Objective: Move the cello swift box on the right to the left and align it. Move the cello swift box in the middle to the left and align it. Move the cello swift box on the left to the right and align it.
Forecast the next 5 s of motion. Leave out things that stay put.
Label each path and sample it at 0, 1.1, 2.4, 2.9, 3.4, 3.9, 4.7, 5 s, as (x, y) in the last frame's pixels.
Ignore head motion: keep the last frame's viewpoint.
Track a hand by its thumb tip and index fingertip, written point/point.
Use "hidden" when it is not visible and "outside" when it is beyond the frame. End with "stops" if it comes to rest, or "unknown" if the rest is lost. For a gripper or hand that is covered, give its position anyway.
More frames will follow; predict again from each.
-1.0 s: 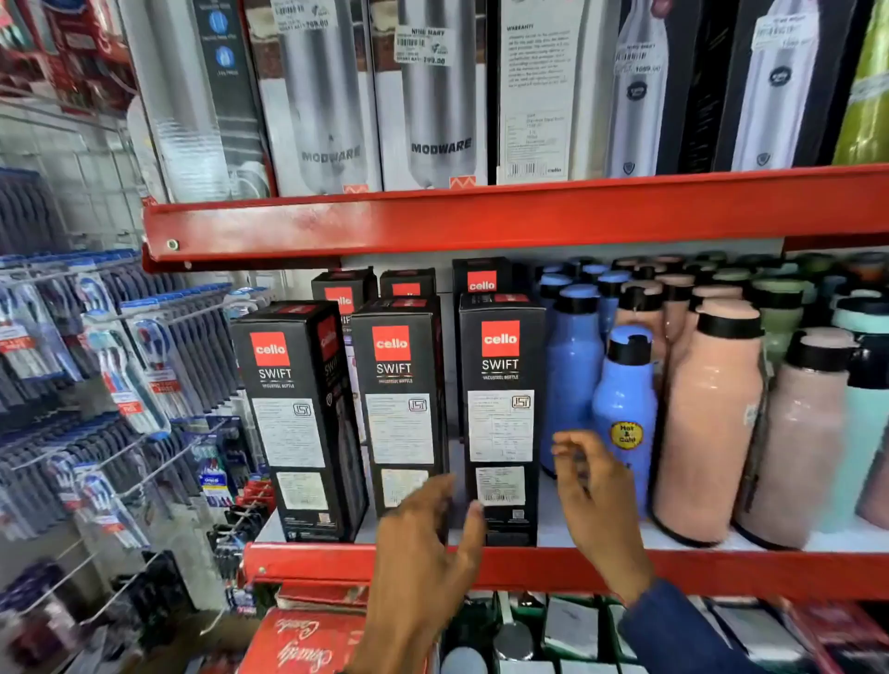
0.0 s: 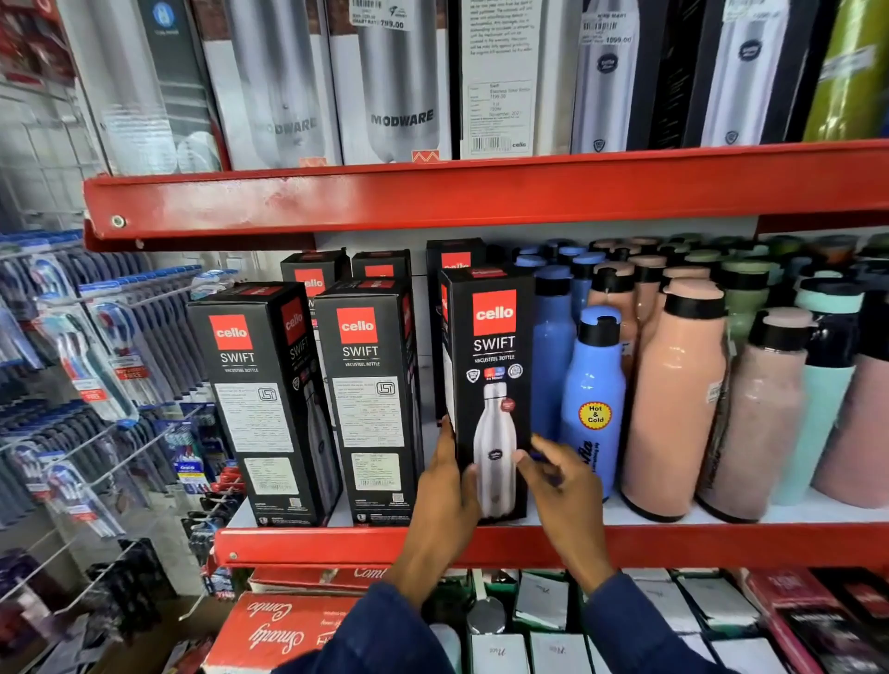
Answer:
black Cello Swift bottle box: (268, 404) (268, 404) (268, 404) (268, 404) (256, 382) (282, 402) (278, 402) (271, 403)
left hand: (469, 466)/(458, 403) (420, 479)/(336, 423) (365, 484)/(366, 434) (291, 476)/(216, 431) (272, 458)/(224, 393) (264, 476)/(272, 431) (258, 501)/(258, 487) (252, 506)/(250, 487)
right hand: (518, 458)/(525, 435) (424, 460)/(415, 420) (416, 480)/(428, 451) (310, 466)/(306, 436) (299, 457)/(318, 418) (306, 482)/(309, 458) (303, 509)/(306, 487) (298, 514)/(306, 485)

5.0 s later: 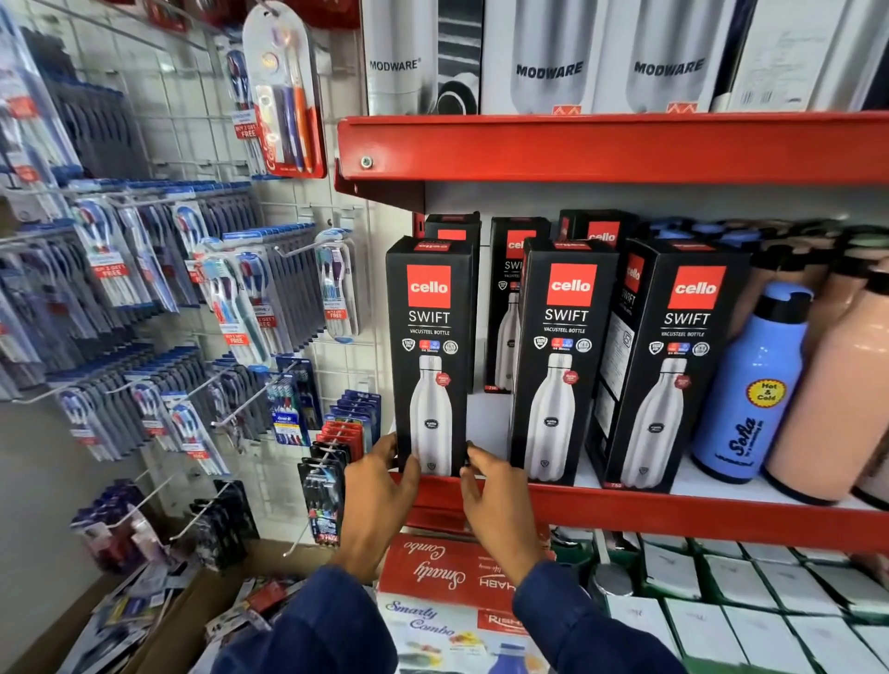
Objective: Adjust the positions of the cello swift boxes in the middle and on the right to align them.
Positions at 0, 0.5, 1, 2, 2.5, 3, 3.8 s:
black Cello Swift bottle box: (560, 361) (560, 361) (552, 359) (537, 361) stops
left hand: (412, 453)/(404, 436) (459, 447)/(460, 435) (539, 467)/(513, 430) (506, 460)/(495, 439) (579, 474)/(590, 459) (636, 477)/(610, 435) (600, 465)/(585, 435)
right hand: (464, 464)/(464, 438) (544, 463)/(537, 457) (578, 475)/(590, 446) (575, 482)/(570, 451) (674, 487)/(672, 476) (682, 479)/(686, 445) (689, 489)/(663, 460)

